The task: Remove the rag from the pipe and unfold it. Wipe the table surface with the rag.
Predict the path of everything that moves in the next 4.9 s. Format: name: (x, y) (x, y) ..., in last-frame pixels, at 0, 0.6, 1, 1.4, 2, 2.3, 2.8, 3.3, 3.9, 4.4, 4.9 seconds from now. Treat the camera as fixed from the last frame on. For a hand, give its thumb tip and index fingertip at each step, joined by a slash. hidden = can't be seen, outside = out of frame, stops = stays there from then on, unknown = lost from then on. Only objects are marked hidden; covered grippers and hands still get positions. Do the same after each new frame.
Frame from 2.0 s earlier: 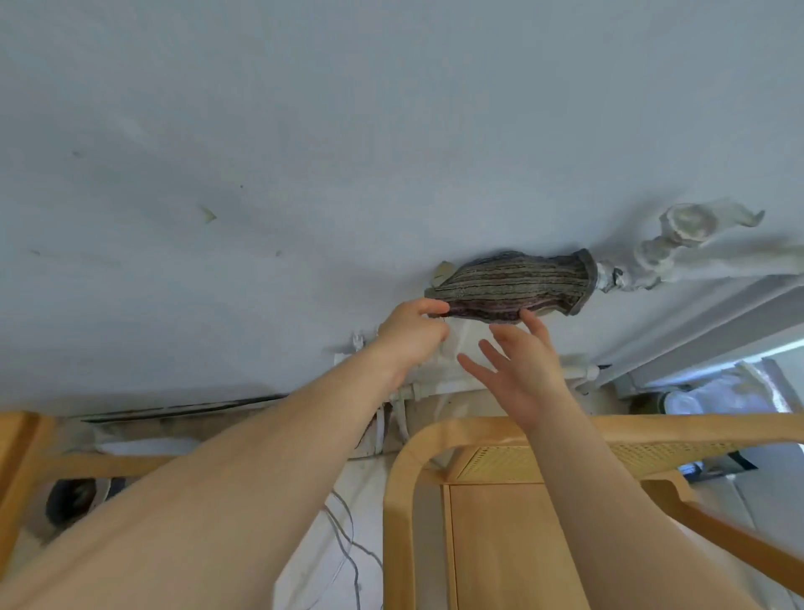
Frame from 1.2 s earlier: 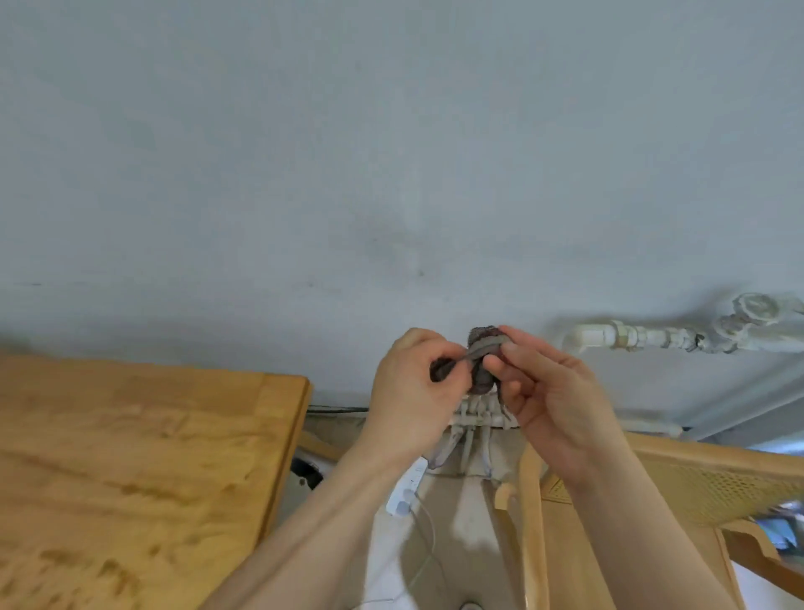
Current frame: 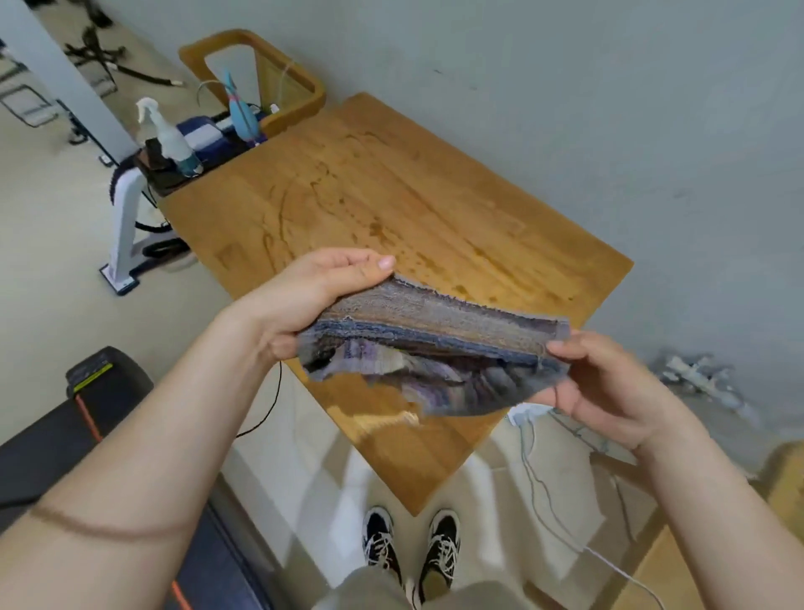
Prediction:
striped grey rag: (431, 345) (424, 401) (418, 404) (383, 367) (358, 355) (357, 333) (333, 312) (318, 281) (281, 272) (290, 243) (271, 238)
left hand: (401, 271)/(402, 292) (355, 385)/(364, 382) (287, 343)/(277, 347) (285, 341)/(284, 351) (287, 341)/(281, 345) (283, 337)/(276, 338) (212, 256)/(222, 273) (215, 262)/(220, 276) (213, 260)/(214, 268) (214, 257)/(207, 254) (186, 213)/(158, 202)
right hand: (547, 367)/(501, 344) (427, 386)/(423, 354) (408, 406)/(399, 380) (373, 372)/(354, 347) (328, 370)/(325, 355) (347, 331)/(337, 298) (325, 301)/(325, 282) (307, 273)/(313, 244) (264, 277)/(259, 264) (281, 238)/(279, 225) (263, 227)/(274, 212)

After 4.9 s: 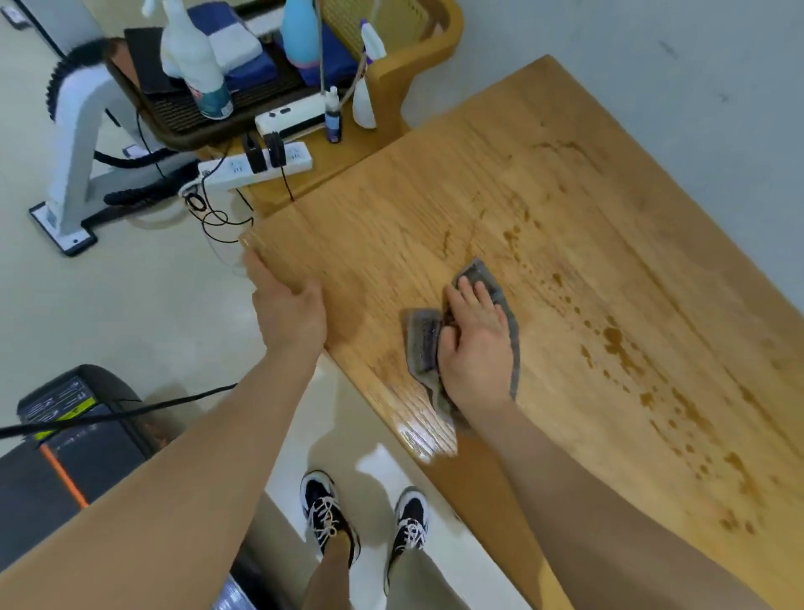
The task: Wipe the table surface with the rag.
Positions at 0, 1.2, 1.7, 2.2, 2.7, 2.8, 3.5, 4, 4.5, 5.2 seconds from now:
striped grey rag: (465, 346) (407, 229) (395, 216) (430, 201) (504, 181) (479, 175) (537, 182) (543, 169) (544, 129) (599, 179)
left hand: (308, 273)/(249, 240) (277, 222)/(267, 219) (280, 229)/(272, 225) (381, 132)/(373, 171) (386, 137)/(380, 175) (383, 140)/(376, 173) (419, 144)/(419, 123) (495, 90)/(489, 82) (495, 92)/(491, 82) (493, 93)/(488, 89)
right hand: (454, 324)/(455, 285) (380, 208)/(366, 180) (373, 194)/(361, 170) (414, 188)/(413, 161) (502, 153)/(514, 137) (468, 149)/(482, 131) (543, 159)/(567, 143) (549, 139)/(573, 131) (545, 97)/(567, 83) (612, 150)/(638, 147)

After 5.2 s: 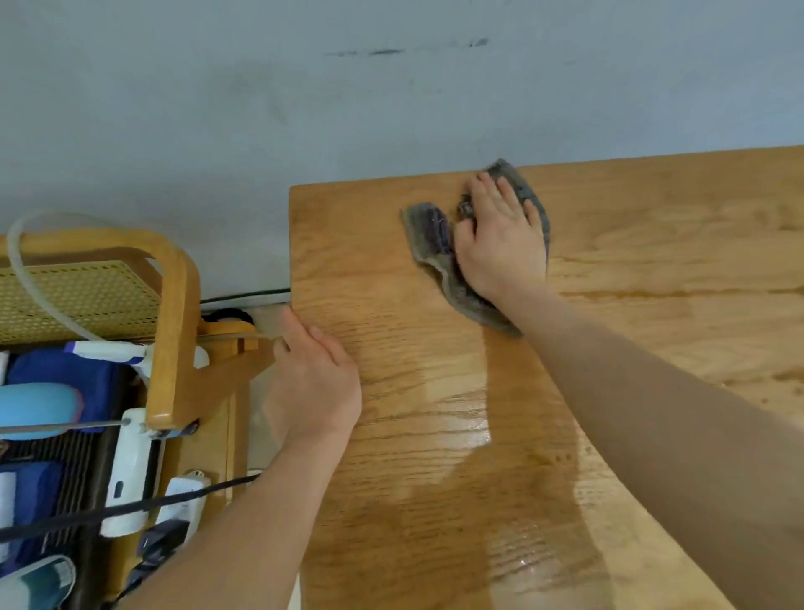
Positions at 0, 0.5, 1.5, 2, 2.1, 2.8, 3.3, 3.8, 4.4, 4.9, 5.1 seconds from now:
striped grey rag: (481, 249) (506, 262) (471, 382) (503, 495) (509, 426) (536, 548) (560, 606) (589, 565) (537, 430) (528, 370) (520, 326)
left hand: (309, 328)/(292, 312) (309, 328)/(298, 319) (311, 335)/(283, 318) (418, 486)/(384, 428) (415, 481)/(381, 420) (415, 485)/(386, 425) (440, 506)/(408, 443) (476, 537)/(435, 465) (465, 531)/(431, 465) (447, 359)/(436, 310) (457, 358)/(438, 310)
right hand: (465, 219)/(474, 179) (487, 233)/(508, 191) (446, 378)/(430, 322) (478, 510)/(445, 445) (490, 420)/(465, 361) (512, 547)/(494, 473) (538, 601)/(525, 521) (561, 560)/(535, 485) (505, 418)/(501, 355) (503, 342)/(537, 289) (498, 313)/(495, 257)

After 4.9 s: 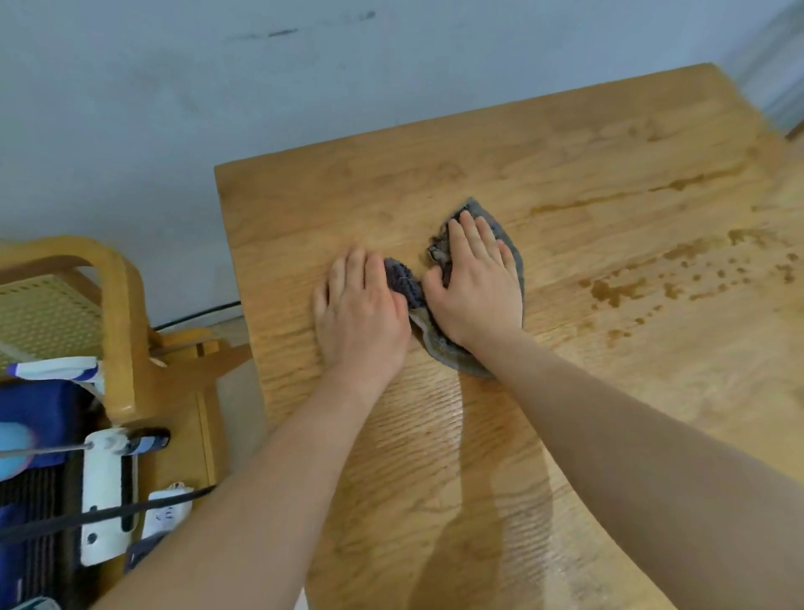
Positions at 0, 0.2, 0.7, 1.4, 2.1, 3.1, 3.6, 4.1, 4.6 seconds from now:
striped grey rag: (465, 289) (450, 252) (469, 205) (491, 200) (505, 424) (489, 390) (555, 427) (584, 452) (572, 402)
left hand: (390, 289)/(373, 251) (397, 284)/(374, 250) (396, 284)/(377, 249) (394, 288)/(376, 254) (389, 290)/(375, 255) (392, 291)/(377, 251) (499, 355)/(473, 307) (493, 352)/(471, 305) (488, 351)/(470, 305)
right hand: (437, 267)/(459, 218) (427, 241)/(418, 198) (445, 185)/(435, 152) (466, 172)/(466, 144) (472, 427)/(446, 372) (459, 388)/(444, 334) (525, 406)/(535, 351) (556, 441)/(553, 382) (547, 393)/(533, 339)

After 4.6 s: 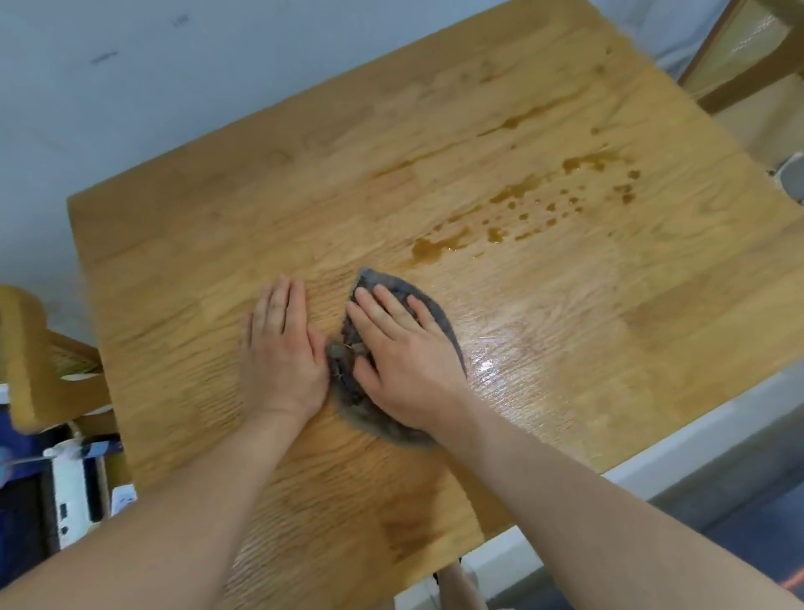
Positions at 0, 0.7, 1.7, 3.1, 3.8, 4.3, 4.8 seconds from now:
striped grey rag: (394, 358) (422, 303) (400, 265) (298, 171) (366, 130) (373, 144) (383, 160)
left hand: (308, 324)/(294, 283) (308, 320)/(291, 281) (280, 295)/(288, 268) (271, 225)/(253, 203) stops
right hand: (360, 354)/(355, 305) (389, 296)/(375, 253) (367, 247)/(374, 207) (264, 160)/(248, 141) (338, 114)/(333, 92) (344, 135)/(334, 112) (354, 153)/(345, 128)

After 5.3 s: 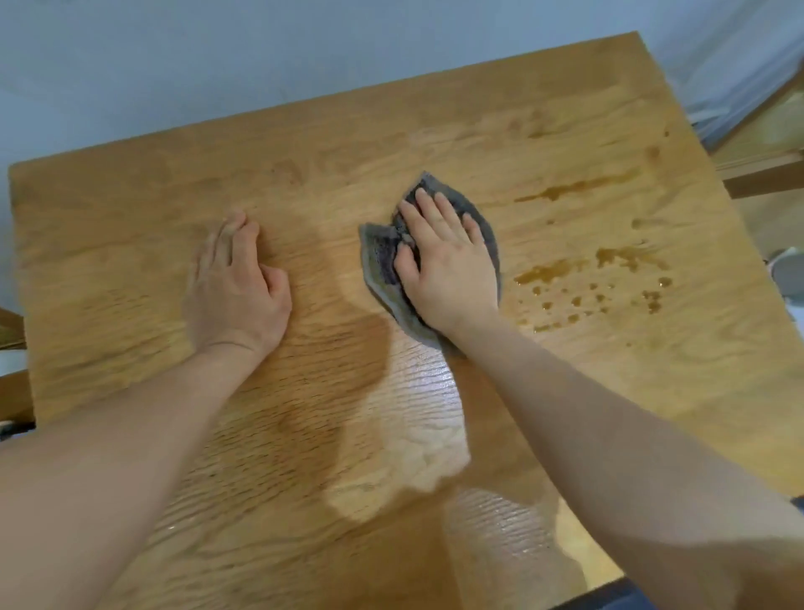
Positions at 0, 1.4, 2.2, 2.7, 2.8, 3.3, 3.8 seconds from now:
striped grey rag: (430, 262) (498, 387) (485, 283) (474, 255) (478, 273) (461, 242) (450, 211)
left hand: (263, 265)/(249, 226) (416, 348)/(398, 296) (417, 295)/(414, 252) (424, 294)/(409, 245) (424, 296)/(410, 247) (426, 291)/(405, 245) (426, 292)/(404, 250)
right hand: (405, 246)/(410, 206) (466, 374)/(472, 318) (455, 272)/(450, 224) (444, 242)/(441, 197) (449, 262)/(440, 218) (432, 225)/(429, 182) (413, 195)/(403, 150)

